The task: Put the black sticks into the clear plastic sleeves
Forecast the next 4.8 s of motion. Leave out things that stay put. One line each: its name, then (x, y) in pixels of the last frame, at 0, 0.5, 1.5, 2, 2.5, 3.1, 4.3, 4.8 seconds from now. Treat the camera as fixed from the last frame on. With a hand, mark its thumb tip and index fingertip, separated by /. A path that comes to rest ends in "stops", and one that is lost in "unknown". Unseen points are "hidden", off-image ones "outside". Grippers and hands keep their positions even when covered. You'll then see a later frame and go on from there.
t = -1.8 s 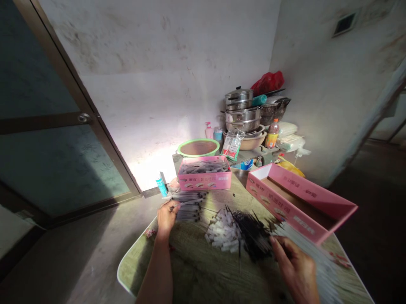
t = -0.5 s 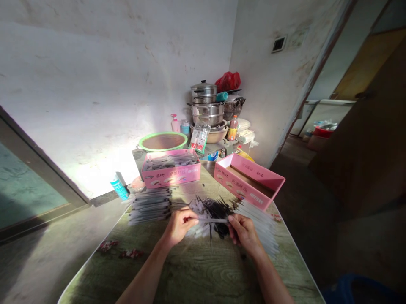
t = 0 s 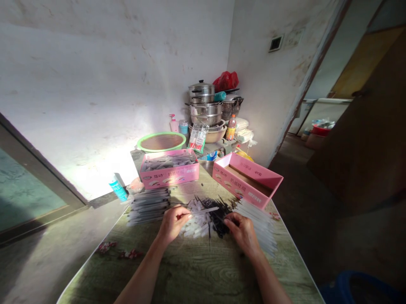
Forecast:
clear plastic sleeve: (204, 211) (205, 212) (192, 209) (209, 219) hidden hidden hidden hidden
left hand: (189, 216)/(191, 218) (190, 216)/(192, 219) (183, 211)/(184, 213) (194, 219)/(195, 220) (197, 218)/(198, 217) (195, 216)/(198, 212) (153, 210)/(155, 209) (191, 214)/(193, 214)
right hand: (226, 219)/(226, 223) (222, 220)/(219, 221) (243, 212)/(240, 216) (223, 217)/(223, 228) unknown

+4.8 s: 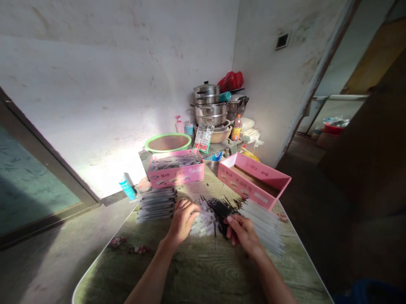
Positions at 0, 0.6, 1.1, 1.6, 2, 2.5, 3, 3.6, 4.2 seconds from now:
clear plastic sleeve: hidden (217, 214) (215, 219) (214, 221) (214, 222) (213, 222) (213, 221) (207, 214) (211, 220)
left hand: (197, 213)/(199, 213) (195, 211)/(196, 201) (199, 215)/(201, 215) (199, 214)/(200, 217) (199, 214)/(200, 217) (199, 214)/(199, 218) (199, 214)/(199, 218) (194, 210)/(193, 215) (197, 212)/(197, 217)
right hand: (229, 217)/(228, 228) (232, 217)/(231, 226) (229, 220)/(228, 229) (228, 220)/(226, 231) (226, 225)/(229, 232) (226, 227)/(229, 232) (225, 227)/(229, 232) (228, 226)/(232, 227) (225, 223)/(223, 230)

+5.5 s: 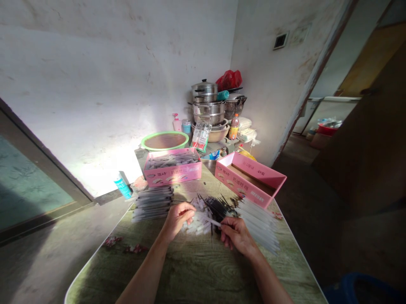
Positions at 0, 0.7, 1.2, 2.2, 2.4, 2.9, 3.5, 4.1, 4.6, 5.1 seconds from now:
clear plastic sleeve: (209, 220) (197, 212) (203, 215) hidden hidden hidden hidden hidden hidden hidden
left hand: (193, 212)/(195, 212) (184, 205)/(184, 211) (189, 209)/(190, 211) (135, 204)/(131, 203) (140, 206)/(134, 207) (138, 204)/(133, 205) (190, 207)/(189, 202) (124, 214)/(125, 213) (138, 209)/(135, 216) (148, 222)/(151, 218)
right hand: (221, 226)/(221, 232) (237, 217)/(234, 222) (230, 217)/(227, 215) (264, 215)/(266, 217) (263, 216)/(265, 217) (261, 215)/(264, 216) (247, 214)/(249, 214) stops

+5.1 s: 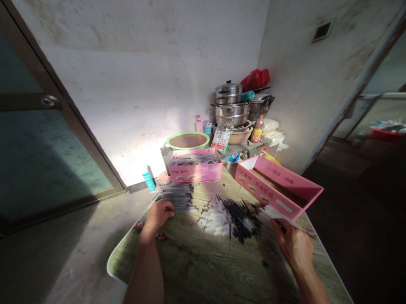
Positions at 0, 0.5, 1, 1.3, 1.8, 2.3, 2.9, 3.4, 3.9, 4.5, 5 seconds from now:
clear plastic sleeve: hidden (264, 218) (232, 224) (231, 224) (231, 225) (229, 225) (225, 220) (229, 224) (229, 225) (240, 212) (229, 220)
left hand: (171, 214)/(174, 211) (189, 212)/(190, 211) (213, 222)/(214, 221) (212, 221)/(214, 220) (211, 222)/(213, 222) (211, 222)/(213, 222) (209, 219)/(211, 219) (213, 221)/(215, 221) (212, 219)/(212, 222) (207, 210)/(210, 210) (212, 215)/(213, 214)
right hand: (275, 222)/(275, 223) (261, 219)/(259, 228) (249, 219)/(247, 233) (248, 220)/(248, 235) (248, 222)/(247, 236) (244, 227)/(246, 234) (250, 228)/(252, 230) (244, 227)/(242, 233) (245, 227)/(244, 232) (254, 220)/(256, 229) (246, 223)/(243, 229)

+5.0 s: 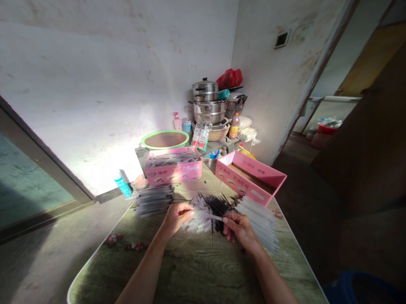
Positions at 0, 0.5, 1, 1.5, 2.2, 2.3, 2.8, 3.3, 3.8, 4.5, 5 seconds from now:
clear plastic sleeve: (210, 216) (208, 215) (192, 199) (205, 210) hidden hidden hidden hidden hidden hidden hidden
thin black stick: hidden hidden hidden hidden hidden hidden hidden (162, 210) (170, 206) (199, 218) hidden
left hand: (193, 213)/(194, 213) (191, 212)/(191, 213) (178, 202)/(178, 204) (189, 209)/(189, 213) (192, 208)/(196, 206) (193, 209)/(197, 206) (154, 200)/(158, 197) (151, 215)/(151, 214) (156, 214)/(158, 215) (194, 220)/(194, 222) (199, 222)/(198, 223)
right hand: (225, 217)/(223, 222) (224, 217)/(222, 225) (240, 210)/(240, 217) (227, 216)/(224, 211) (268, 209)/(268, 211) (269, 209)/(270, 211) (240, 211)/(241, 211) (242, 211)/(243, 211) (242, 211)/(242, 211) (230, 212)/(227, 223) (229, 213)/(231, 228)

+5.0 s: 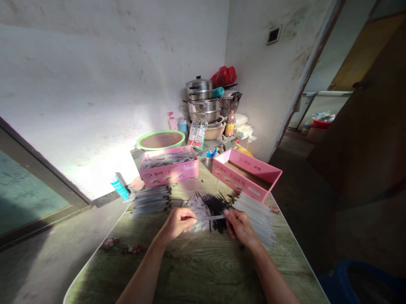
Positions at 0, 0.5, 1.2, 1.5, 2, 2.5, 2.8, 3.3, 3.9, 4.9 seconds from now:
clear plastic sleeve: (212, 218) (211, 219) (210, 219) (209, 219) (208, 221) (207, 218) (206, 216) (212, 215) (199, 207) hidden
left hand: (196, 222)/(196, 222) (194, 221)/(194, 223) (194, 221)/(193, 224) (194, 222)/(193, 224) (193, 222)/(193, 225) (191, 220)/(191, 222) (191, 219)/(190, 221) (190, 219)/(190, 220) (186, 212)/(186, 214) (187, 211)/(189, 209)
right hand: (226, 211)/(228, 226) (226, 213)/(227, 224) (225, 215)/(227, 223) (224, 217)/(225, 221) (223, 217)/(226, 227) (226, 220)/(229, 221) (224, 219)/(223, 219) (229, 212)/(231, 221) (235, 211)/(233, 213) (252, 202)/(251, 207)

